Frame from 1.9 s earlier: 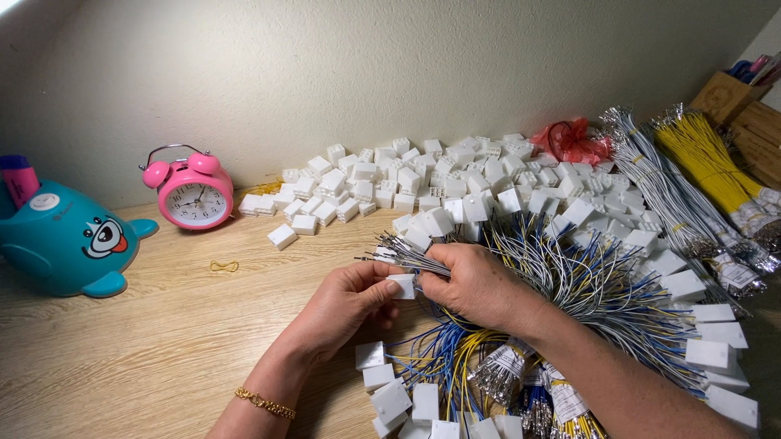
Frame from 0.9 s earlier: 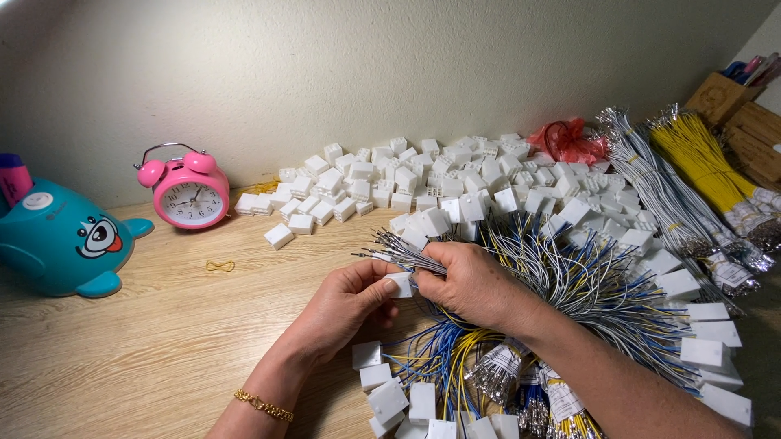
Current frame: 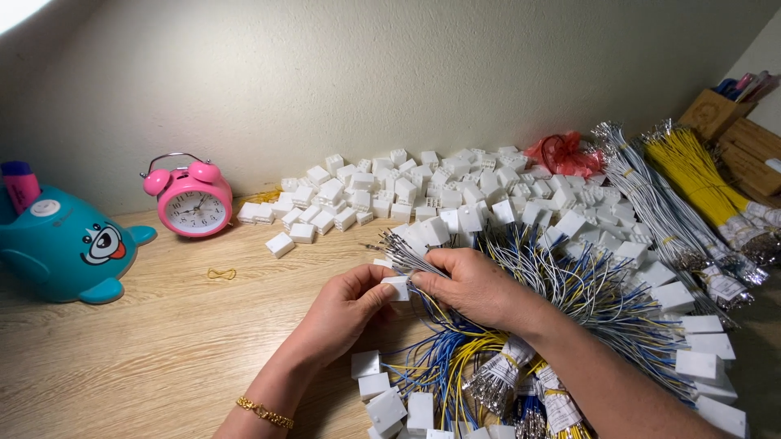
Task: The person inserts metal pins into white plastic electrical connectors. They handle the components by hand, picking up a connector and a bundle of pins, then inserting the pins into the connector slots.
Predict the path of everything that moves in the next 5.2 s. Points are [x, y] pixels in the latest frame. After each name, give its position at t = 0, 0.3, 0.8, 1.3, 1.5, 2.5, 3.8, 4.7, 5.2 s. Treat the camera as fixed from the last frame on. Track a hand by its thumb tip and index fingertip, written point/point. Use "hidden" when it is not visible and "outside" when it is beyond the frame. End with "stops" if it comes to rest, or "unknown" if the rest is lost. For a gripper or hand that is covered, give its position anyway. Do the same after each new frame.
bundle of grey wires with metal pins: [415, 260] [418, 243] [408, 266] [417, 258] [423, 244] [417, 267] [421, 279] stops
white plastic connector: [397, 288] [391, 278] [401, 283] [405, 277] [406, 275] hidden hidden hidden hidden
white plastic connector: [366, 363] [366, 363] [366, 363] [366, 363] [366, 363] [375, 359] [393, 309] [402, 305] [400, 301]
left hand: [394, 286]/[401, 289] [388, 277]/[394, 277] [400, 276]/[399, 280] [400, 281]/[402, 285] [401, 281]/[404, 288] [383, 386]/[387, 344] [405, 324]/[401, 303] [412, 314]/[409, 301] [409, 307]/[407, 293]
right hand: [412, 277]/[433, 292] [420, 263]/[424, 278] [413, 286]/[423, 302] [416, 278]/[431, 291] [421, 264]/[425, 277] [422, 288]/[425, 296] [429, 302]/[441, 304] [426, 297]/[431, 301] [421, 297]/[432, 301]

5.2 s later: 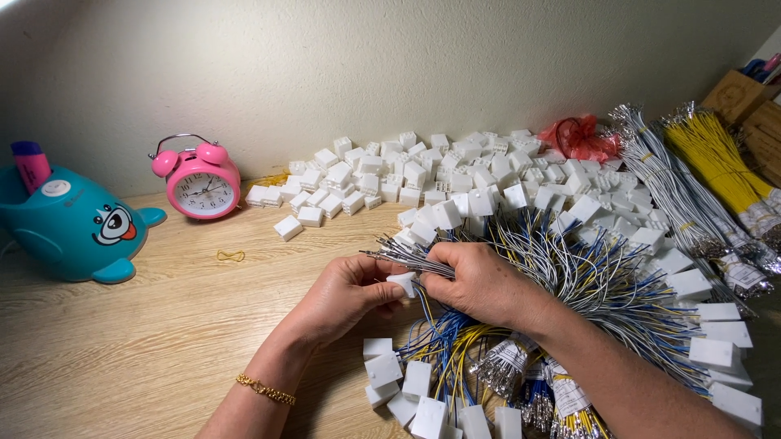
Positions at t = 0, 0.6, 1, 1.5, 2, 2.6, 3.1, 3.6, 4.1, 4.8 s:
white plastic connector: [402, 284] [402, 285] [402, 285] [401, 282] [401, 282] [403, 284] [403, 283] [406, 284] [403, 280] [395, 257]

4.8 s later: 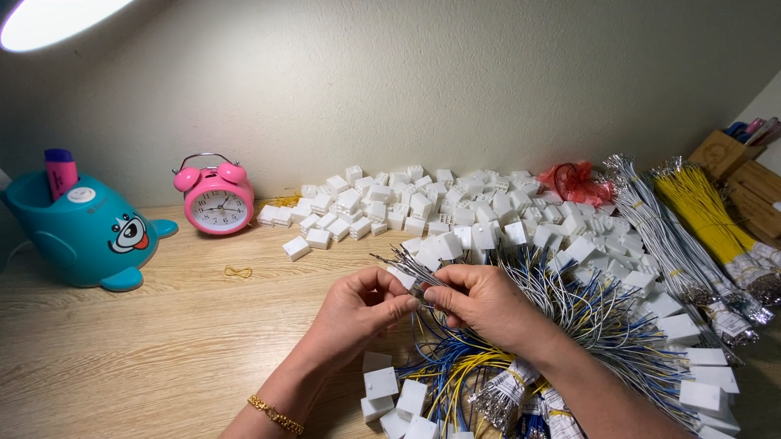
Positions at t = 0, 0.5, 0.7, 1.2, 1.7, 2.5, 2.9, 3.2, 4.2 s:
white plastic connector: [404, 280] [418, 292] [414, 298] [417, 291] [412, 289] hidden hidden hidden hidden
white plastic connector: [381, 383] [381, 383] [381, 383] [381, 383] [381, 383] [381, 383] [388, 366] [390, 364] [395, 307]
left hand: [417, 301]/[402, 303] [418, 287]/[411, 289] [419, 290]/[414, 291] [413, 294]/[417, 288] [413, 287]/[413, 283] [393, 323]/[398, 314] [393, 360]/[400, 354] [393, 388]/[399, 352] [409, 329]/[413, 301]
right hand: [426, 295]/[425, 303] [427, 295]/[419, 288] [423, 300]/[419, 294] [427, 295]/[436, 305] [430, 291]/[428, 294] [432, 296]/[434, 309] [436, 298]/[437, 311] stops

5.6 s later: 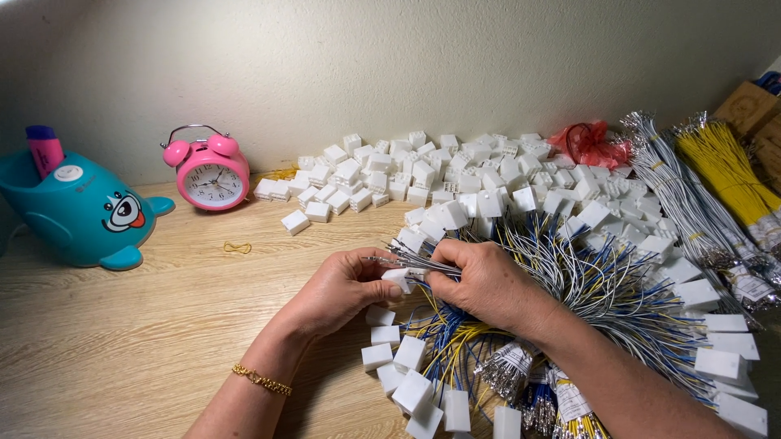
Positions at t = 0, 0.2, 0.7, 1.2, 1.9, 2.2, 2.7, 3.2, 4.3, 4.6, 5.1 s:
white plastic connector: [398, 280] [398, 280] [402, 282] [402, 282] [402, 280] [404, 283] [404, 281] [403, 282] [409, 268] stops
left hand: [408, 294]/[408, 268] [407, 292]/[406, 270] [410, 293]/[409, 279] [411, 293]/[409, 278] [409, 289]/[411, 275] [410, 292]/[412, 277] [411, 291]/[411, 279] [413, 292]/[412, 275] [417, 273]/[404, 276] [408, 269]/[408, 251] [417, 274]/[421, 267]
right hand: [433, 276]/[438, 279] [431, 278]/[435, 284] [427, 279]/[432, 284] [427, 278]/[432, 282] [428, 275]/[432, 280] [426, 277]/[429, 281] [427, 275]/[428, 280] [424, 272]/[426, 278] [420, 269]/[424, 275] [418, 272]/[417, 268] [420, 287]/[417, 268]

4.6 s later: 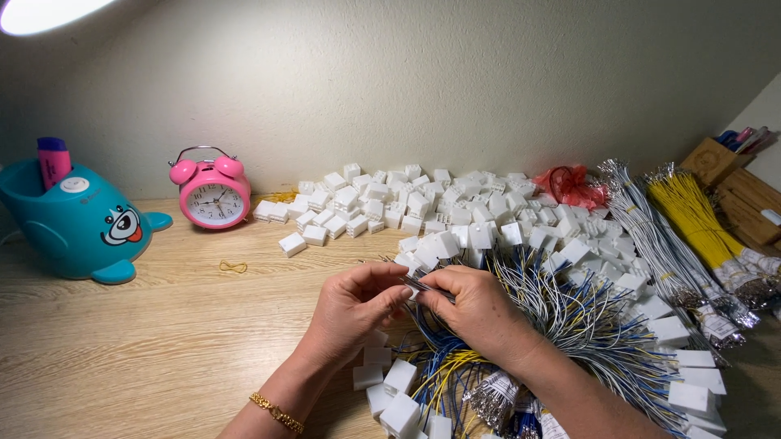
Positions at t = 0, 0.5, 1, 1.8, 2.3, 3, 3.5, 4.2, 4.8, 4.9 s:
bundle of grey wires with metal pins: [417, 284] [424, 286] [422, 270] [418, 289] [421, 291] [430, 285] [433, 292] [418, 281] [421, 282] [426, 277]
white plastic connector: [400, 376] [400, 376] [400, 376] [400, 376] [400, 376] [409, 377] [409, 381] [387, 342] [392, 331] [395, 330]
left hand: [408, 292]/[407, 275] [417, 297]/[420, 291] [410, 294]/[407, 285] [381, 336]/[392, 320] [387, 366]/[407, 342] [437, 398]/[412, 364] [429, 407]/[416, 375] [398, 361]/[398, 335] [406, 336]/[415, 332] [401, 341]/[410, 312]
right hand: [416, 296]/[415, 292] [418, 310]/[415, 292] [421, 295]/[423, 297] [426, 310]/[427, 318] [430, 311]/[429, 320] [433, 308]/[435, 321] [435, 316]/[437, 328] [422, 300]/[423, 311] [420, 299]/[424, 313] [426, 298]/[429, 311]

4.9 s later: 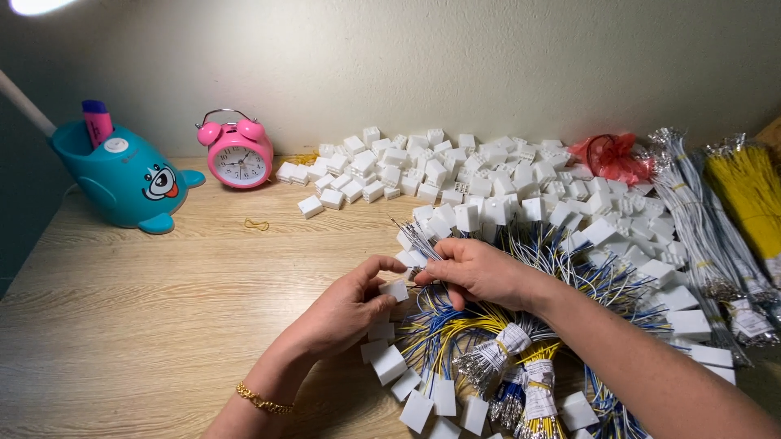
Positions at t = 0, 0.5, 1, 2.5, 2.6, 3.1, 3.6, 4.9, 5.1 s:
bundle of grey wires with metal pins: [422, 244] [422, 265] [418, 264] [413, 275] [413, 275] [397, 280] [394, 276] [400, 271] [404, 267]
left hand: [394, 303]/[407, 276] [390, 302]/[404, 288] [386, 302]/[399, 289] [387, 276]/[391, 293] [386, 274]/[390, 293] [384, 281]/[390, 297] [385, 282]/[390, 300] [387, 269]/[396, 287] [391, 279]/[398, 301]
right hand: [420, 264]/[424, 277] [427, 284]/[432, 291] [427, 287]/[431, 294] [426, 284]/[423, 288] [425, 284]/[424, 288] [412, 285]/[409, 291] [409, 283]/[415, 289] [413, 278]/[416, 289] [415, 281]/[423, 286]

